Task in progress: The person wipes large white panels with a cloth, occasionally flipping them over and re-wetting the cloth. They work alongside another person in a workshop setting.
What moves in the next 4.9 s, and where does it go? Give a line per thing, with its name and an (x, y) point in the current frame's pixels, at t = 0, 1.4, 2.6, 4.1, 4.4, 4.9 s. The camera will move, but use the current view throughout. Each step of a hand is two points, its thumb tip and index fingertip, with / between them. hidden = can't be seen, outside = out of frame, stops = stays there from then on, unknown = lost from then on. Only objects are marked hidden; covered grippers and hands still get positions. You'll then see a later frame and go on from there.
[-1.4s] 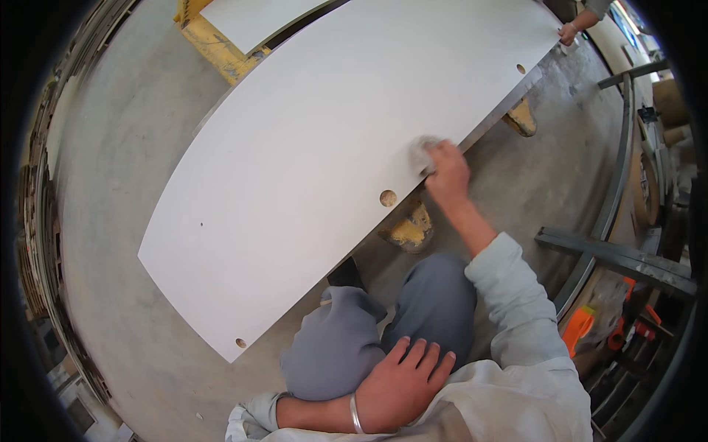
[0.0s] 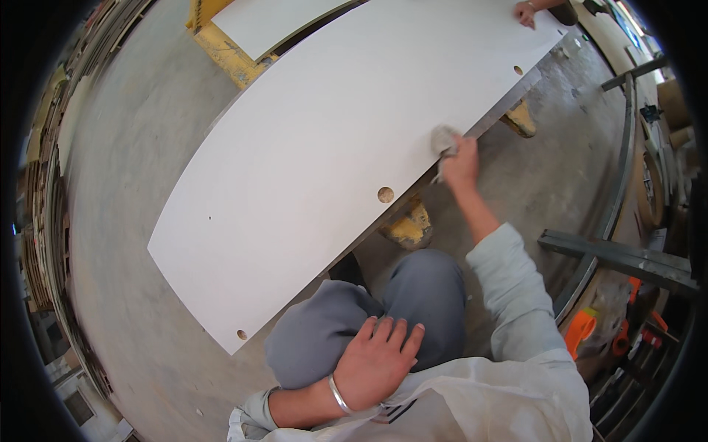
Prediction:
grey wiping cloth: (444, 144) (412, 163) (423, 181) (328, 281) (413, 190) (488, 155)
left hand: (407, 362)/(418, 328) (418, 369)/(431, 337) (421, 373)/(437, 344) (429, 367)/(439, 335) (418, 365)/(431, 334) (406, 361)/(414, 331)
right hand: (450, 154)/(450, 137) (425, 173)/(417, 157) (422, 172)/(426, 162) (346, 282)/(330, 275) (419, 197)/(419, 176) (494, 147)/(496, 135)

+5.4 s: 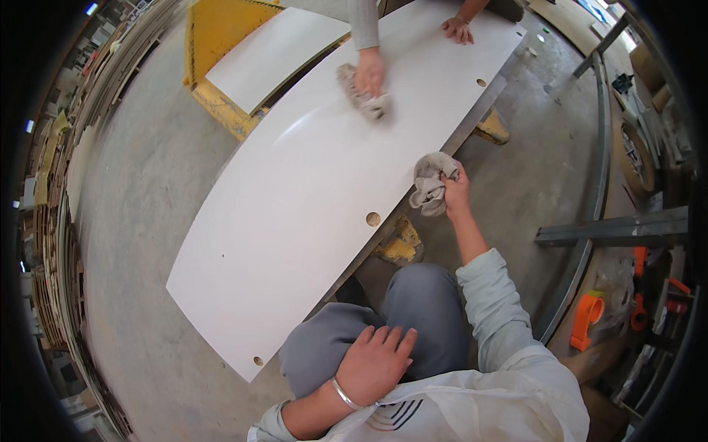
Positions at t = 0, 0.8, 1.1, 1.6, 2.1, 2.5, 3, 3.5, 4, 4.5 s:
grey wiping cloth: (431, 180) (424, 156) (405, 173) (457, 148) (433, 163) (446, 164) (450, 223) (295, 271) (242, 210) (243, 223)
left hand: (408, 360)/(412, 331) (404, 357)/(411, 327) (402, 354)/(407, 325) (398, 354)/(403, 326) (392, 354)/(394, 326) (394, 347)/(394, 320) (400, 346)/(400, 317) (374, 353)/(371, 326) (328, 356)/(324, 328) (335, 362)/(331, 332)
right hand: (438, 170)/(441, 157) (431, 161)/(428, 153) (414, 178)/(411, 170) (456, 142)/(456, 134) (442, 154)/(441, 141) (447, 148)/(451, 135) (452, 211)/(458, 198) (313, 273)/(292, 264) (248, 203)/(238, 199) (245, 214)/(239, 214)

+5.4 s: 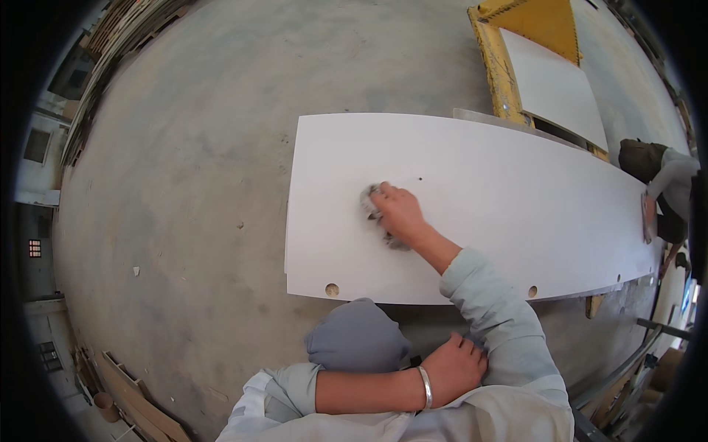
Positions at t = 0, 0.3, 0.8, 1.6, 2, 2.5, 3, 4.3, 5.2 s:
grey wiping cloth: (374, 207) (367, 168) (368, 223) (494, 267) (347, 369) (283, 385) (229, 388) (299, 297) (333, 302)
left hand: (461, 374)/(474, 355) (452, 381)/(453, 375) (456, 369)/(451, 364) (391, 410)/(388, 406) (311, 389)/(312, 389) (250, 312)/(251, 318) (214, 279)/(217, 286) (170, 270)/(178, 244) (195, 249)/(199, 236)
right hand: (414, 187)/(408, 182) (371, 180)/(365, 175) (384, 217)/(379, 211) (489, 276)/(493, 267) (364, 367)/(371, 359) (297, 384)/(302, 376) (243, 390)/(254, 382) (299, 303)/(318, 302) (343, 308)/(358, 304)

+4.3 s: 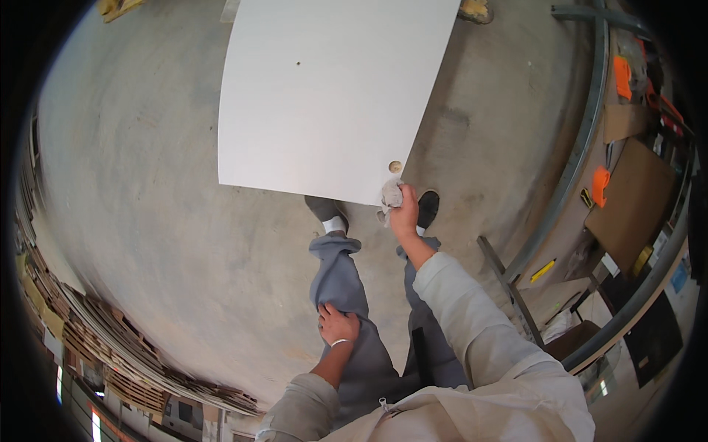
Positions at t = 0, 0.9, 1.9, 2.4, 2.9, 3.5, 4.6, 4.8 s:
grey wiping cloth: (391, 198) (402, 169) (438, 88) outside (429, 125) outside (432, 199) (401, 205)
large white panel with three hinge holes: (348, 28) (348, 28) (348, 28) (348, 28) (348, 28) (348, 28) outside outside
left hand: (348, 314)/(327, 303) (333, 290)/(322, 284) (338, 257)/(332, 256) (389, 276)/(373, 273) (390, 284)/(378, 279) (405, 276)/(394, 270) (245, 173)/(242, 172) (239, 176)/(239, 171)
right hand: (396, 199)/(400, 182) (411, 160)/(411, 146) (443, 88)/(444, 75) outside (435, 122)/(428, 105) (301, 1)/outside (422, 170)/(418, 168) (399, 181)/(395, 178)

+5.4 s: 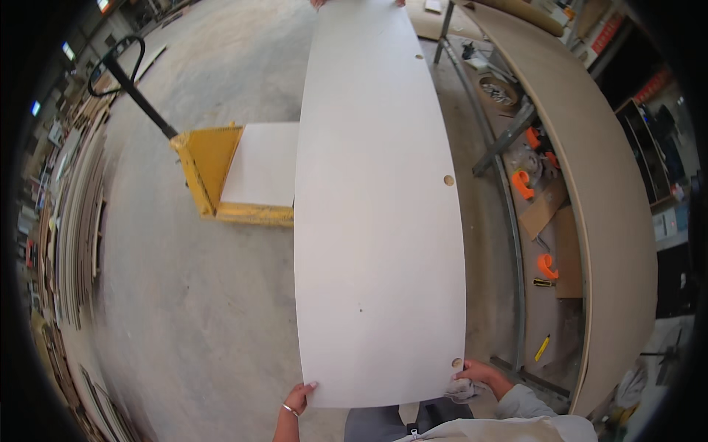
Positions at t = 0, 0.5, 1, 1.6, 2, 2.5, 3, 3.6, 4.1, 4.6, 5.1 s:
grey wiping cloth: (462, 388) (511, 403) (526, 424) (589, 416) (593, 381) (572, 387) (618, 372) (579, 395) (567, 394) (567, 409) (575, 410)
large white panel with three hinge holes: (373, 182) (472, 144) (580, 199) (629, 214) (611, 220) (609, 214) (631, 224) (634, 229) (635, 243) (635, 243) (635, 287)
left hand: (316, 385)/(318, 380) (378, 441)/(379, 422) (581, 440)/(582, 427) (651, 370)/(640, 359) (553, 360)/(542, 358) (563, 376)/(553, 374) (594, 368)/(588, 370) (566, 361)/(561, 359) (516, 384)/(514, 379) (575, 358)/(580, 348) (566, 366)/(580, 346)
right hand: (452, 379)/(447, 372) (511, 389)/(508, 384) (535, 410)/(533, 400) (611, 387)/(608, 383) (609, 361)/(603, 363) (588, 367)/(585, 366) (631, 357)/(625, 359) (589, 380)/(585, 380) (581, 380)/(580, 378) (581, 399)/(579, 400) (590, 405)/(585, 404)

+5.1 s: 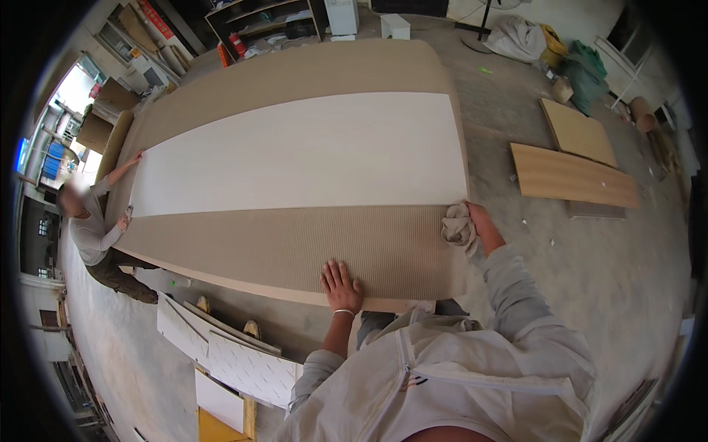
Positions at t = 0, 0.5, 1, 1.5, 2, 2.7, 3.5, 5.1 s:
grey wiping cloth: (458, 225) (461, 211) (455, 210) (461, 209) (469, 202) (472, 222) (474, 209) (248, 324)
large white panel with three hinge holes: (299, 155) (288, 154) (270, 162) (271, 152) (252, 161) (281, 153) (257, 154) (144, 229)
left hand: (356, 281)/(339, 262) (351, 275)/(330, 262) (351, 269)/(329, 259) (367, 275)/(345, 267) (366, 359)/(352, 352) (350, 209)/(316, 209) (395, 225)/(373, 212) (305, 364)/(306, 365)
right hand: (463, 198)/(459, 207) (461, 187)/(464, 194) (459, 189)/(457, 196) (458, 183)/(451, 193) (467, 178)/(459, 189) (470, 198)/(469, 198) (466, 189)/(463, 198) (241, 321)/(241, 322)

